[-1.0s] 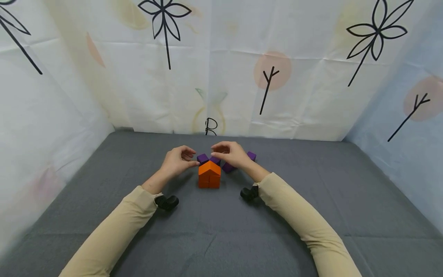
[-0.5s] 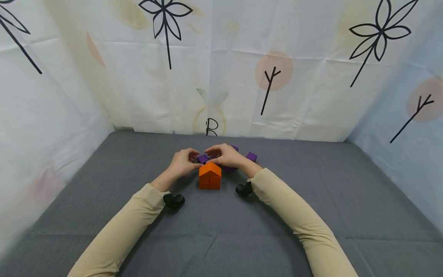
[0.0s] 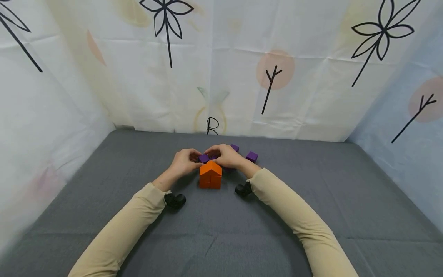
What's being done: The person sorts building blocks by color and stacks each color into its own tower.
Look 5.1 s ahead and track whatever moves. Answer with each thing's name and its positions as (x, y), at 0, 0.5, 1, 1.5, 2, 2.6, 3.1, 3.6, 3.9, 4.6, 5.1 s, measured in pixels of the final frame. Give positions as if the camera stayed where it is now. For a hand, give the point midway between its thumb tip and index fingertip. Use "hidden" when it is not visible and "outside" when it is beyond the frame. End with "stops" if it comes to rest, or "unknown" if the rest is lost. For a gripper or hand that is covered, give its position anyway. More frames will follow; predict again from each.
purple cube: (204, 158) (204, 158) (204, 151) (210, 146) (218, 148) (230, 153) (239, 160) (245, 166) (247, 172) (249, 178) (251, 180)
left hand: (201, 160) (200, 159) (202, 152) (208, 147) (216, 148) (228, 153) (237, 161) (243, 167) (246, 173) (248, 180) (249, 181)
right hand: (206, 158) (205, 157) (205, 152) (210, 146) (218, 149) (232, 154) (240, 163) (245, 168) (248, 174) (250, 181) (252, 182)

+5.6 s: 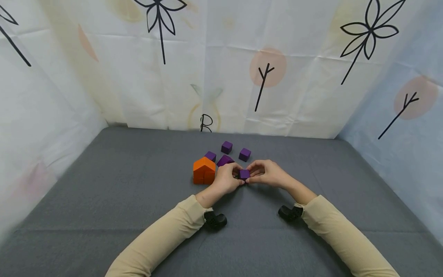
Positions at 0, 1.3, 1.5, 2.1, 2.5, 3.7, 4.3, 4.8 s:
purple cube: (244, 155) (245, 154) (245, 154) (246, 155) (250, 160) (256, 173) (255, 174) (254, 175)
right hand: (246, 177) (245, 154) (245, 153) (247, 155) (251, 159) (257, 173) (255, 174) (253, 170)

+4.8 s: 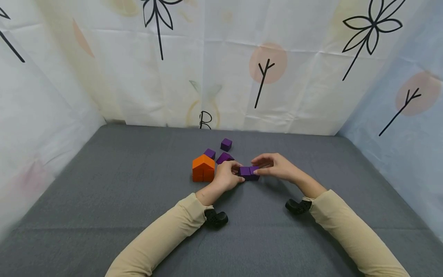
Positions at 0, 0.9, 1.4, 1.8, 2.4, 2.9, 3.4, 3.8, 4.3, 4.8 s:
purple cube: (226, 145) (226, 145) (226, 145) (226, 145) (226, 145) (227, 144) (231, 143) (237, 145) (241, 149) (246, 154)
right hand: (253, 168) (238, 148) (232, 141) (228, 141) (227, 143) (228, 144) (232, 143) (238, 145) (242, 150) (248, 155)

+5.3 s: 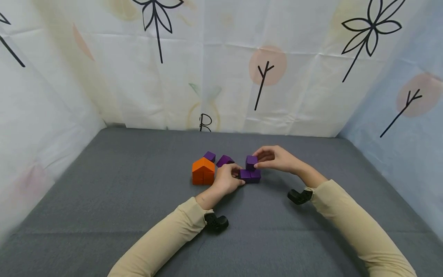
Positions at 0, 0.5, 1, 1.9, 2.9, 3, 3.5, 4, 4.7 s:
left hand: (243, 177) (243, 177) (244, 177) (243, 177) (245, 175) (245, 174) (244, 165) (236, 152) (221, 144)
right hand: (253, 163) (257, 167) (258, 170) (257, 175) stops

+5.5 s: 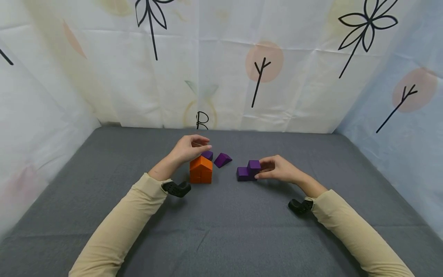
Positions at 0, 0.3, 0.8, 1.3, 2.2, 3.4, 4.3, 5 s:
purple cube: (208, 155) (208, 155) (208, 155) (207, 155) (205, 156) (211, 141) (234, 147) (243, 161)
left hand: (209, 144) (208, 147) (205, 151) (205, 154) (200, 156) (211, 142) (234, 147) (243, 162)

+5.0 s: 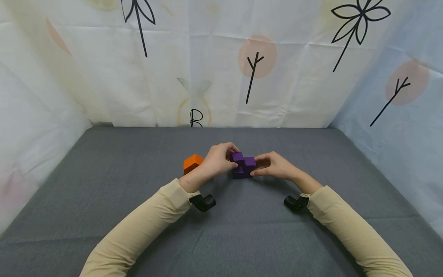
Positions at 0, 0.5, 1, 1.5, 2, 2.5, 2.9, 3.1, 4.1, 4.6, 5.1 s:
purple triangular block: (216, 158) (216, 158) (216, 158) hidden hidden hidden (226, 158) (226, 157) (233, 145) (241, 149) (247, 157)
left hand: (238, 159) (239, 164) (240, 165) (232, 156) (225, 153) (223, 155) (224, 159) (224, 156) (230, 140) (240, 145) (246, 153)

